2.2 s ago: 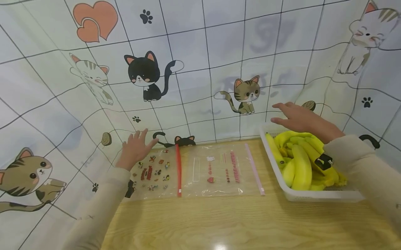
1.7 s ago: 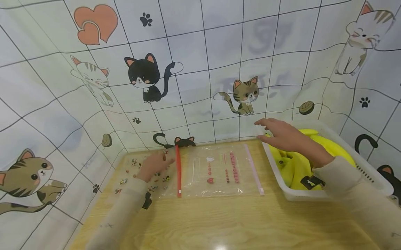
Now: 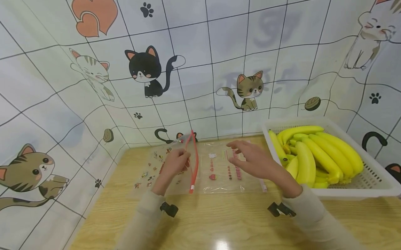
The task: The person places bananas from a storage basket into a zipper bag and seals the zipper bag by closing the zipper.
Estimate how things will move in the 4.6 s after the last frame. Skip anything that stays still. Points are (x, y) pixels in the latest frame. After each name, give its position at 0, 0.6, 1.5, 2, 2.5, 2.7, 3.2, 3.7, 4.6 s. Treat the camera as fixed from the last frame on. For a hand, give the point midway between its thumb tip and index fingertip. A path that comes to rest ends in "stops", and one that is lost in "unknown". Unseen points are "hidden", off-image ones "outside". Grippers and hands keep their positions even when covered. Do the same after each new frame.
clear zipper bag with red zip and cartoon print: (164, 169) (186, 170) (200, 170) (210, 172) (210, 167) (213, 162) (209, 167) (206, 172) (203, 171)
left hand: (192, 158) (210, 155) (221, 157) (218, 157) (202, 154) (194, 153) (199, 154) (205, 153) (205, 153)
right hand: (231, 152) (227, 148) (224, 156) (231, 156) (239, 152) (244, 149) (238, 153) (230, 156) (267, 138)

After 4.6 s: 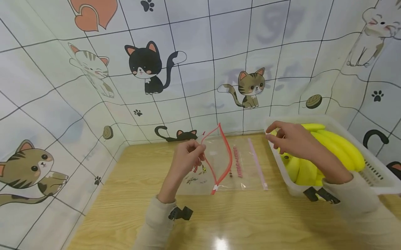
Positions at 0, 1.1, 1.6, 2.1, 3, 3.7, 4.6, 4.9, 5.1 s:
clear zipper bag with red zip and cartoon print: (204, 169) (205, 170) (205, 170) (205, 170) (204, 170) (201, 172) (197, 172) stops
bunch of three yellow bananas: (340, 149) hidden (325, 138) (309, 123) (254, 118) (225, 141) (221, 155) (222, 156) (225, 159)

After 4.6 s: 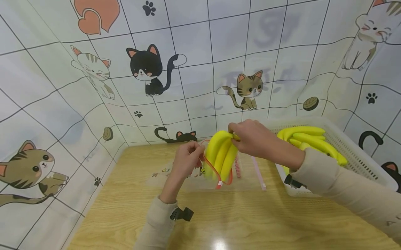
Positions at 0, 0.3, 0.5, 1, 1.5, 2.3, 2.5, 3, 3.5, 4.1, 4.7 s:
bunch of three yellow bananas: (221, 155) (222, 156) (224, 159) (218, 162) (206, 167) (191, 179) (187, 182) (185, 183) (186, 180) stops
left hand: (206, 151) (207, 151) (208, 152) (209, 152) (207, 149) (205, 150) (204, 150) (202, 148) (196, 144) (198, 143) (201, 145)
right hand: (233, 138) (232, 138) (231, 140) (224, 146) (214, 152) (205, 161) (204, 161) (200, 159) (205, 152) (244, 129) (277, 137)

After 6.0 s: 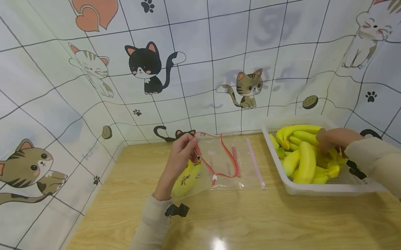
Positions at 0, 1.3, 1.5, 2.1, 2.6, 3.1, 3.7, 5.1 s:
bunch of three yellow bananas: hidden (309, 138) (307, 138) (309, 132) (294, 122) (258, 124) (222, 134) (207, 164)

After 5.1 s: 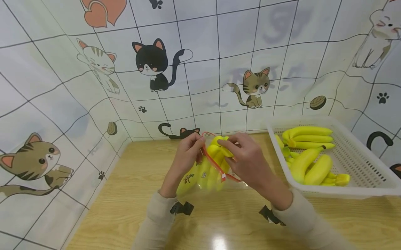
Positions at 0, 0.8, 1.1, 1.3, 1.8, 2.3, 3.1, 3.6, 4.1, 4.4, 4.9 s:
bunch of three yellow bananas: (214, 163) (211, 162) (209, 163) (207, 165) (204, 169) (203, 171) (202, 172) (202, 173) (202, 176) stops
right hand: (226, 149) (225, 150) (221, 149) (218, 150) (213, 152) (211, 153) (209, 152) (209, 150) (209, 154) stops

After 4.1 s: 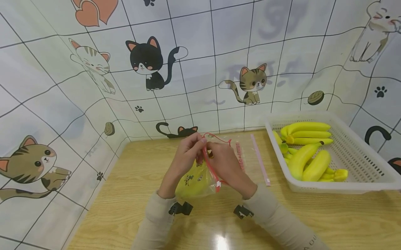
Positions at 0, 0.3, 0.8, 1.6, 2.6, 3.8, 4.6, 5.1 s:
bunch of yellow bananas: (308, 133) (308, 133) (308, 133) (308, 133) (308, 133) (308, 133) (303, 136) (299, 138)
left hand: (207, 145) (206, 144) (205, 143) (202, 141) stops
right hand: (206, 152) (206, 152) (205, 153) (204, 158) (220, 139) (263, 119) (290, 131) (287, 138)

